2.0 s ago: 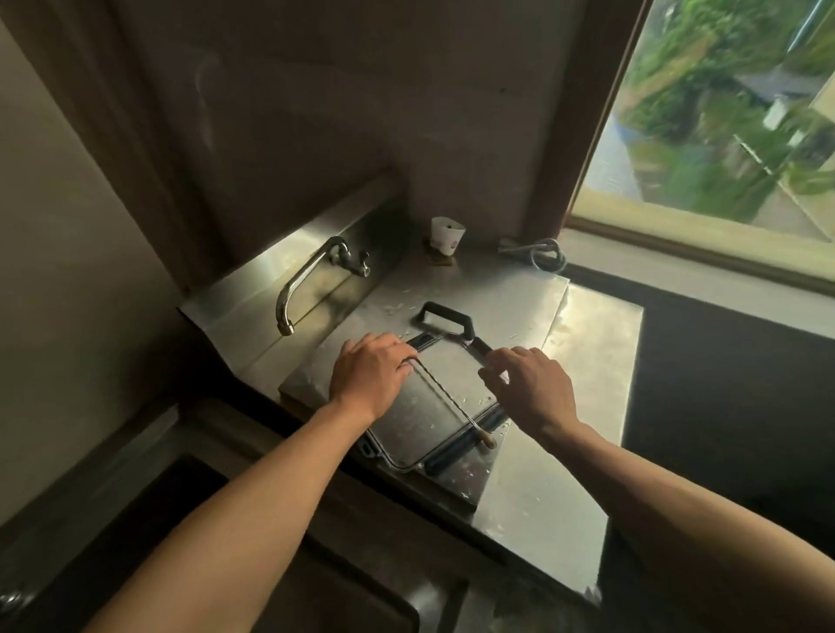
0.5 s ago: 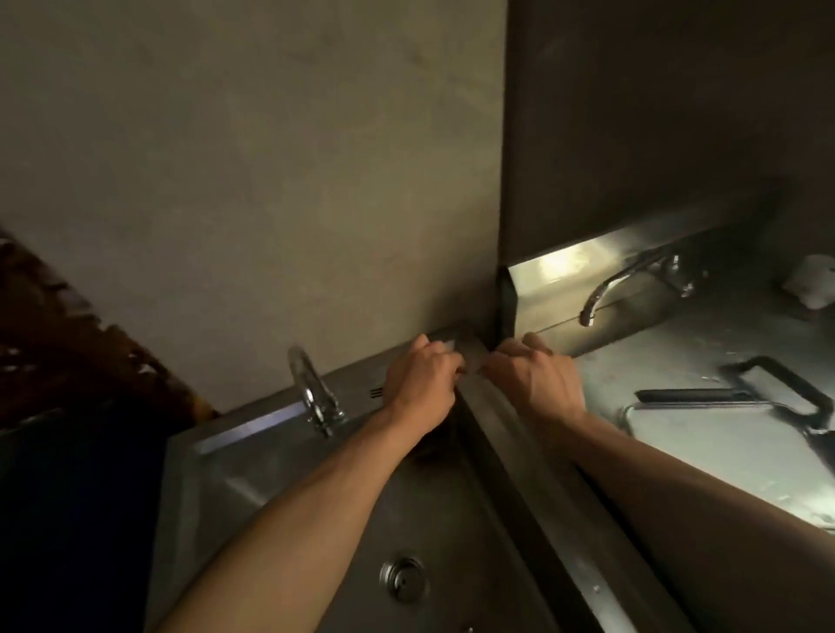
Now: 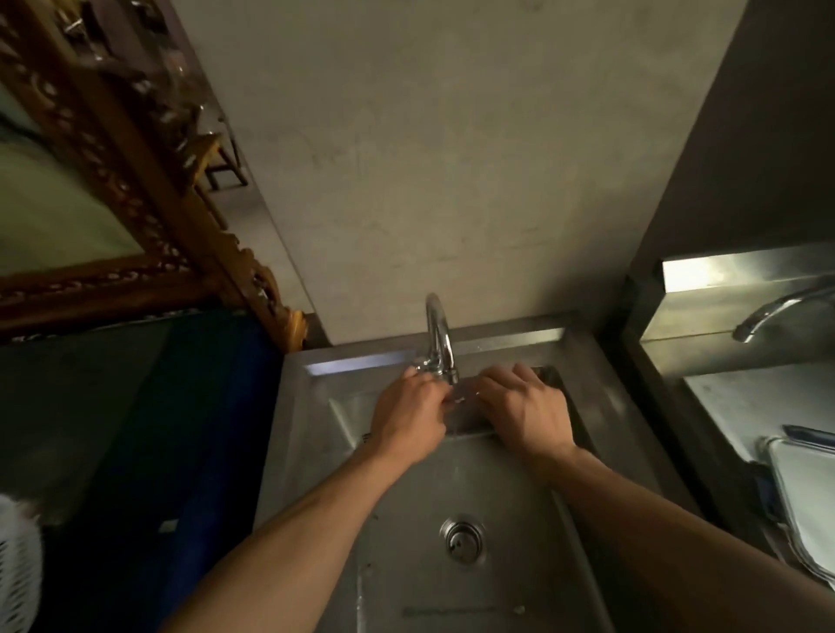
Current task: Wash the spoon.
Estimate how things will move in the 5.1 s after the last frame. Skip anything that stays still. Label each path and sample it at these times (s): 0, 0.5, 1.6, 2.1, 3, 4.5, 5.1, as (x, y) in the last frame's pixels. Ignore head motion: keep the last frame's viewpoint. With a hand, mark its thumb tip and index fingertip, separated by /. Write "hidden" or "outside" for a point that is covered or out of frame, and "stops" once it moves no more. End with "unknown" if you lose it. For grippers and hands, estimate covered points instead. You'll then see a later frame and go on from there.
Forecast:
long twisted metal bar spoon with fork end: (459, 399) (407, 468) (416, 470) (418, 465) (413, 468) (410, 468) (420, 465)
left hand: (440, 404)/(444, 403) (394, 473)/(396, 474) (422, 468)/(421, 470) (423, 463)/(421, 466) (426, 473)/(410, 474) (420, 470)/(405, 475) (429, 466)/(416, 469)
right hand: (473, 398)/(476, 390) (445, 436)/(444, 444) (455, 405)/(449, 419) (443, 410)/(443, 421) (434, 417)/(431, 416) (442, 409)/(444, 410) (452, 397)/(449, 401)

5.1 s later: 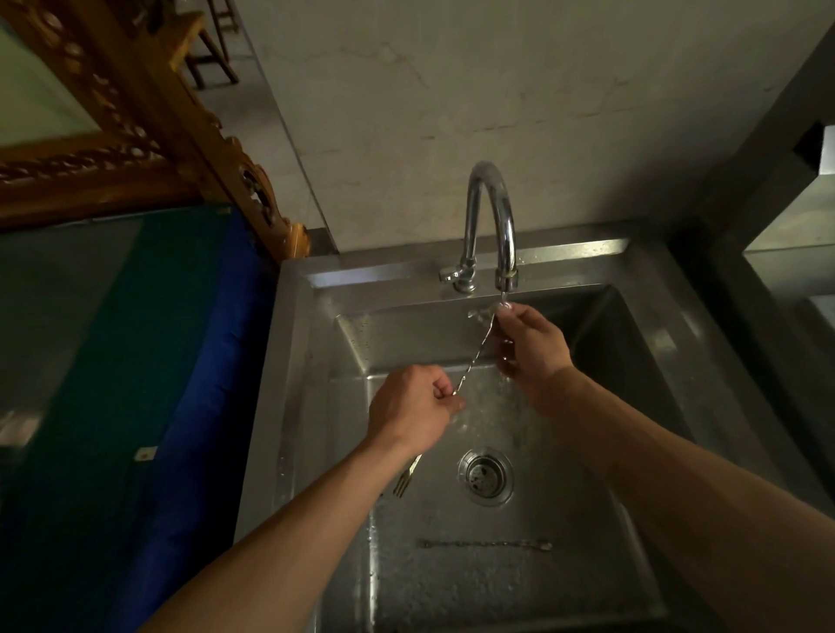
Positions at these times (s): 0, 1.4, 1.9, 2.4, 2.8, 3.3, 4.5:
long twisted metal bar spoon with fork end: (454, 395) (478, 342) (489, 314) (497, 313) (462, 333) (449, 344) (444, 396)
left hand: (466, 398)/(450, 401) (481, 346)/(475, 347) (489, 315)/(485, 320) (494, 316)/(491, 319) (455, 338)/(452, 341) (407, 336)/(414, 332) (449, 384)/(449, 406)
right hand: (497, 312)/(493, 318) (480, 327)/(486, 304) (495, 309)/(499, 300) (511, 293)/(511, 290) (527, 286)/(521, 290) (497, 352)/(485, 342) (450, 359)/(449, 351)

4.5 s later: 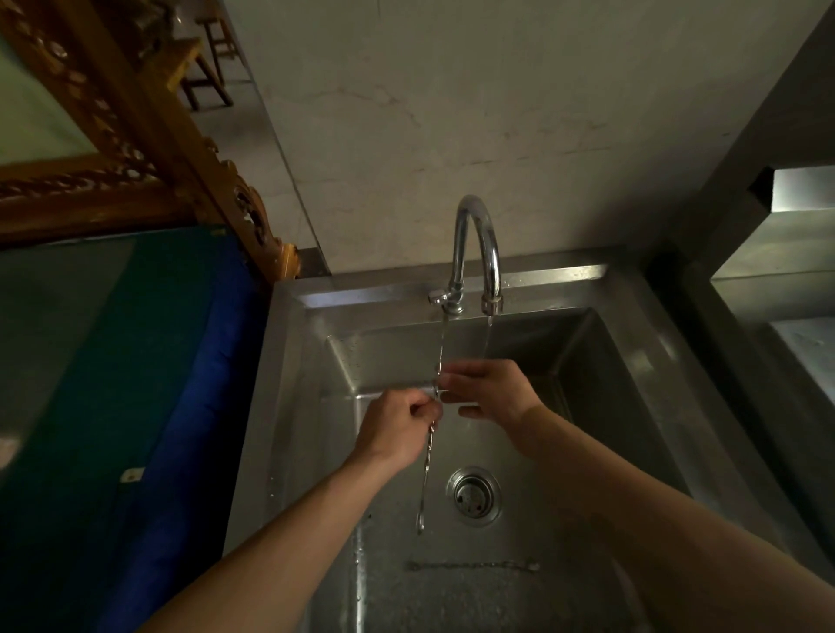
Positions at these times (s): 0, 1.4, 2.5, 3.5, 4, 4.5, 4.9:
long twisted metal bar spoon with fork end: (433, 415) (453, 415) stops
left hand: (438, 404)/(438, 425) (452, 408)/(457, 429) (449, 404)/(454, 420) (455, 403)/(452, 421) (455, 406)/(452, 429) (459, 411)/(445, 429) (462, 411)/(444, 425)
right hand: (439, 380)/(438, 371) (480, 338)/(479, 357) (480, 332)/(477, 349) (481, 330)/(479, 348) (472, 354)/(475, 355) (473, 349)/(469, 357) (472, 348)/(466, 350)

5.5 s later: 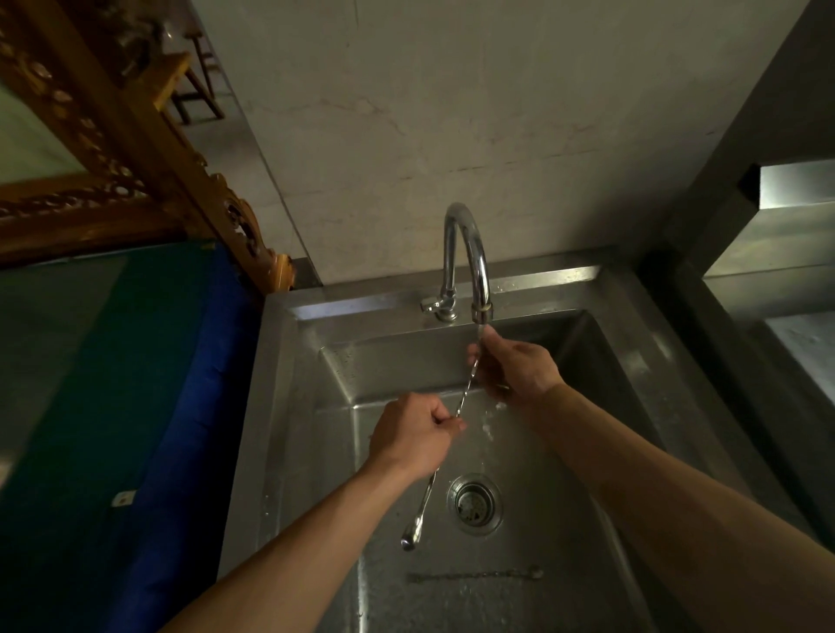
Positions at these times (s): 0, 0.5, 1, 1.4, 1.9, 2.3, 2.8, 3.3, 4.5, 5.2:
long twisted metal bar spoon with fork end: (455, 422) (454, 422) (451, 420) (445, 416) (442, 409) (447, 383) (482, 337) (487, 337) (445, 357) (439, 379)
left hand: (464, 417)/(446, 431) (463, 416)/(446, 432) (459, 417)/(442, 434) (456, 410)/(440, 426) (456, 404)/(440, 418) (461, 376)/(450, 389) (486, 336)/(481, 338) (472, 349)/(471, 354) (411, 382)/(410, 394) (403, 418)/(404, 434)
right hand: (478, 334)/(473, 350) (475, 334)/(468, 344) (473, 331)/(468, 339) (462, 338)/(462, 338) (468, 334)/(465, 342) (453, 363)/(454, 362) (497, 322)/(494, 321) (518, 312)/(514, 312) (471, 341)/(472, 339) (474, 334)/(477, 330)

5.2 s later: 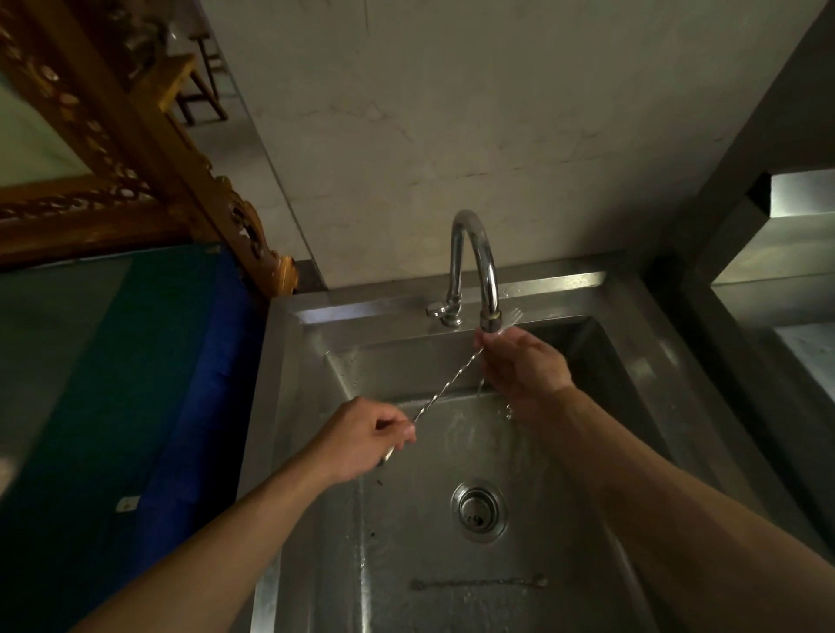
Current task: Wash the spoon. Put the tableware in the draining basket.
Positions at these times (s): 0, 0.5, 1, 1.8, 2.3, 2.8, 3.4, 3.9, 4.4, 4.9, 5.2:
long twisted metal bar spoon with fork end: (446, 386) (438, 406) (477, 369) (587, 319) (515, 360) (476, 397) (453, 389) (478, 382) stops
left hand: (410, 426)/(411, 442) (397, 469)/(394, 485) (439, 408)/(439, 425) (500, 349)/(496, 345) (472, 384)/(473, 379) (426, 400)/(429, 400) (422, 370)/(399, 400) (432, 305)/(428, 323) (434, 318)/(432, 321) (439, 327)/(425, 333) (438, 325)/(437, 327)
right hand: (482, 341)/(484, 338) (472, 344)/(471, 338) (484, 353)/(479, 349) (583, 313)/(582, 311) (505, 361)/(496, 360) (502, 384)/(499, 373) (450, 382)/(442, 382) (469, 379)/(462, 379) (473, 375)/(466, 374) (476, 372)/(469, 372) (467, 372)/(462, 374)

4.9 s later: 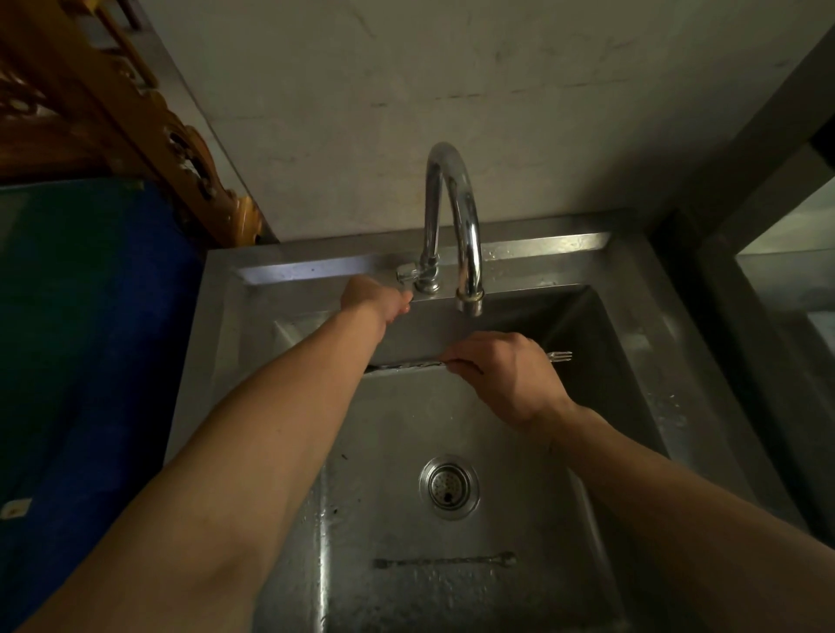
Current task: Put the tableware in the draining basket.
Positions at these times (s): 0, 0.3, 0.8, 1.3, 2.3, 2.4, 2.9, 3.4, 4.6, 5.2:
long twisted metal bar spoon with fork end: (457, 363) (453, 366) (271, 411) hidden hidden hidden outside outside hidden hidden
left hand: (410, 295)/(394, 301) (406, 297)/(406, 299) (201, 414)/(219, 405) unknown
right hand: (449, 358)/(442, 357) (438, 361)/(432, 361) (246, 408)/(250, 393) unknown

